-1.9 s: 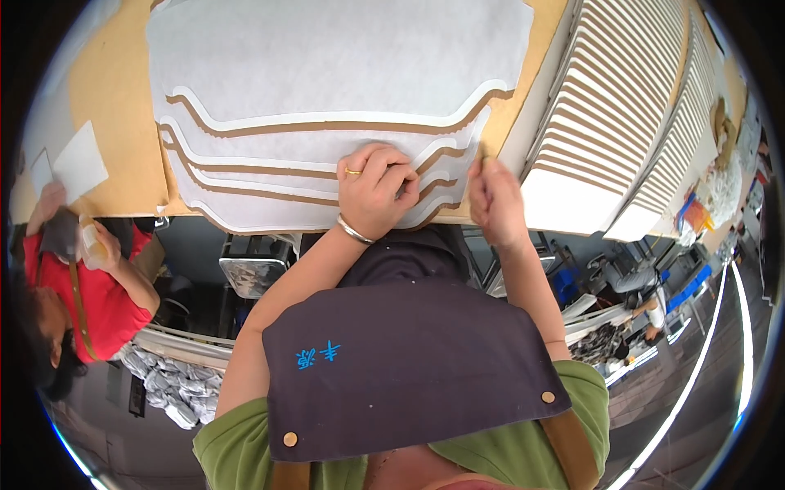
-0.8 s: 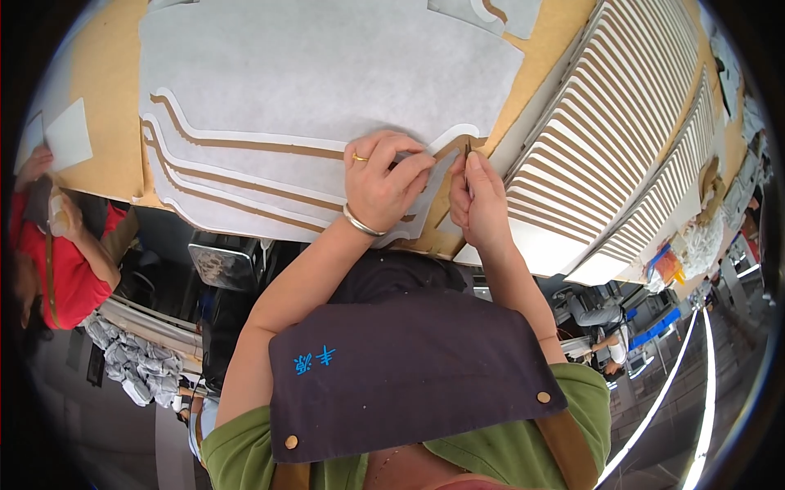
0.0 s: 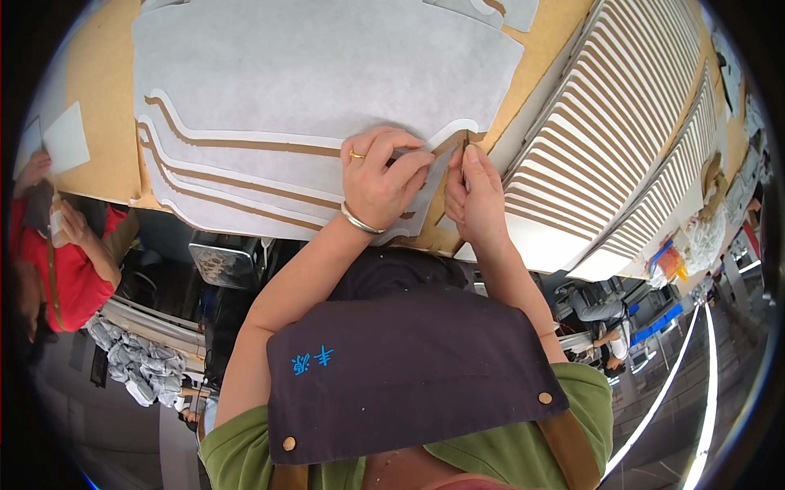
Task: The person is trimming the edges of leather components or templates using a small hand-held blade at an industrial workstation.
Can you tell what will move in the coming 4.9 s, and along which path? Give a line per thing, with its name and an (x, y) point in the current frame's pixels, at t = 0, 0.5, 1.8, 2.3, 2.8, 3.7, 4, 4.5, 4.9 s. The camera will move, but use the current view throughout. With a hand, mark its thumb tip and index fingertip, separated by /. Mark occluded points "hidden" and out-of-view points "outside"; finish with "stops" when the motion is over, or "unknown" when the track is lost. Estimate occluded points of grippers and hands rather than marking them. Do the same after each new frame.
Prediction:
right hand: (473, 149)/(454, 165) (472, 151)/(455, 166) (469, 150)/(452, 167) (469, 157)/(454, 175) (468, 151)/(453, 169) (467, 159)/(456, 182) (467, 153)/(456, 177) (468, 152)/(459, 175) (467, 164)/(458, 185)

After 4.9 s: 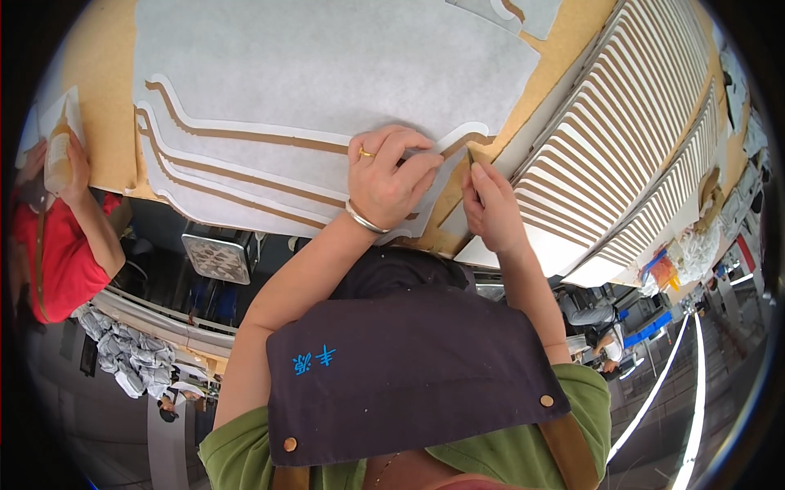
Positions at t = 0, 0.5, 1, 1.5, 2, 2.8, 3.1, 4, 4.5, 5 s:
small metal thread snips: (472, 165) (464, 198) (466, 175) (495, 153) (448, 187) (389, 231) (380, 207) (378, 204) (380, 211) (371, 214)
grey panel with brown trim 1: (331, 73) (331, 73) (331, 73) (295, 67) (306, 10) (242, 61) stops
grey panel with brown trim 2: (303, 169) (303, 169) (303, 169) (281, 168) (394, 115) (360, 108) stops
grey panel with brown trim 3: (296, 205) (296, 205) (296, 205) (268, 218) (427, 155) (415, 106) stops
grey panel with brown trim 4: (286, 227) (286, 227) (286, 227) (261, 263) (431, 228) (468, 143) (455, 155) (444, 148) stops
left hand: (429, 164)/(436, 161) (360, 187)/(355, 168) (316, 220)/(311, 208) (206, 139)/(179, 122) (286, 172)/(272, 149) (347, 176)/(360, 175) (354, 187)/(361, 187) (351, 193)/(357, 195) stops
right hand: (474, 166)/(464, 187) (446, 202)/(444, 190) (439, 171)/(438, 173) (451, 140)/(472, 119) outside (396, 222)/(377, 237) (392, 202)/(368, 215) (390, 198)/(369, 213) (391, 204)/(372, 220) (383, 207)/(363, 225)

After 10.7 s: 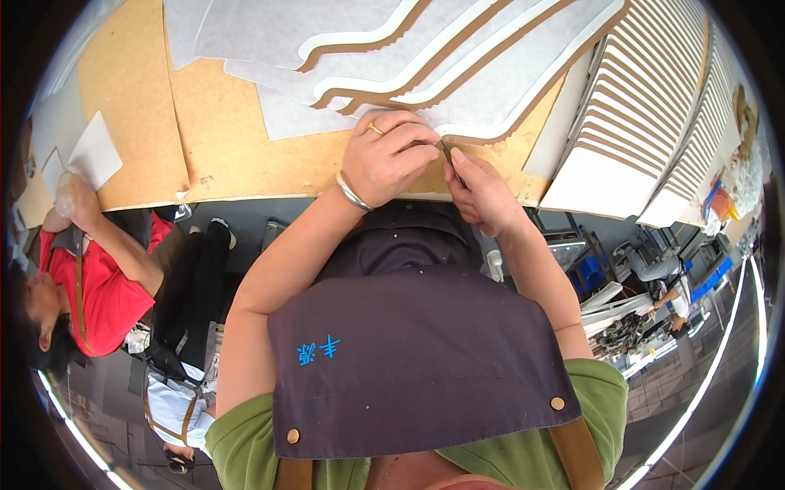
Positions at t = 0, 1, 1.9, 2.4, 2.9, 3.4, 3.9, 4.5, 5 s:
small metal thread snips: (448, 157) (469, 96) (504, 121) (411, 107) (387, 101) (388, 101) (386, 107) (387, 100) (385, 99)
grey panel with brown trim 1: (298, 18) outside (359, 14) (369, 7) (370, 11) (365, 15) stops
grey panel with brown trim 2: (426, 36) (449, 19) (485, 49) (496, 24) outside stops
grey panel with brown trim 3: (472, 48) (493, 33) (524, 59) (526, 25) stops
grey panel with brown trim 4: (514, 77) (534, 58) (553, 68) (549, 43) stops
left hand: (424, 153)/(431, 154) (377, 111)/(372, 86) (375, 133)/(380, 123) (336, 92)/(353, 79) (346, 98)/(354, 94) stops
right hand: (459, 150)/(452, 178) (456, 96)/(439, 104) (479, 118)/(482, 132) (420, 101)/(392, 122) (399, 91)/(378, 120) (398, 94)/(382, 120) (395, 101)/(381, 128) (396, 94)/(385, 122) (393, 94)/(384, 123)

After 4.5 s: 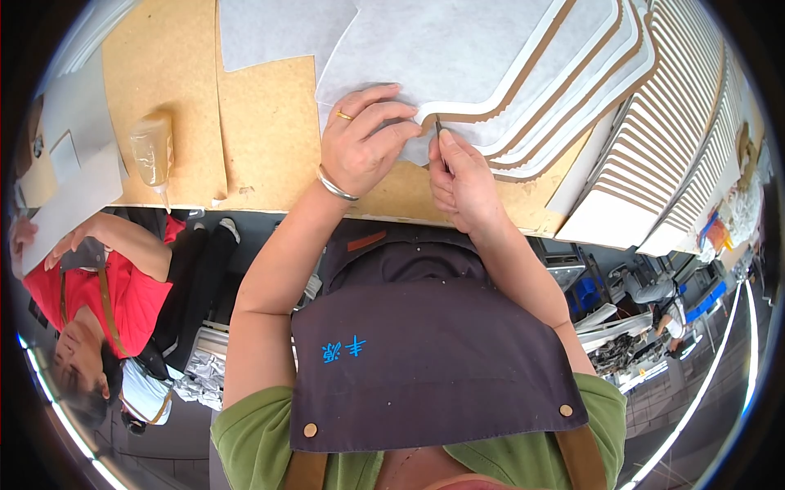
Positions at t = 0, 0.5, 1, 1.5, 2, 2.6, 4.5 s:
small metal thread snips: (439, 136) (438, 135) (444, 141) (439, 137) (438, 138) (444, 138) (452, 176)
left hand: (402, 132)/(412, 127) (401, 132)/(411, 129) (401, 132)/(411, 129) (400, 132)/(411, 129) (401, 131)/(411, 129) (402, 128)/(410, 129) (417, 173)/(420, 168)
right hand: (448, 132)/(435, 156) (445, 132)/(434, 158) (452, 138)/(440, 164) (446, 131)/(439, 159) (446, 133)/(440, 163) (457, 139)/(450, 166) (462, 172)/(444, 191)

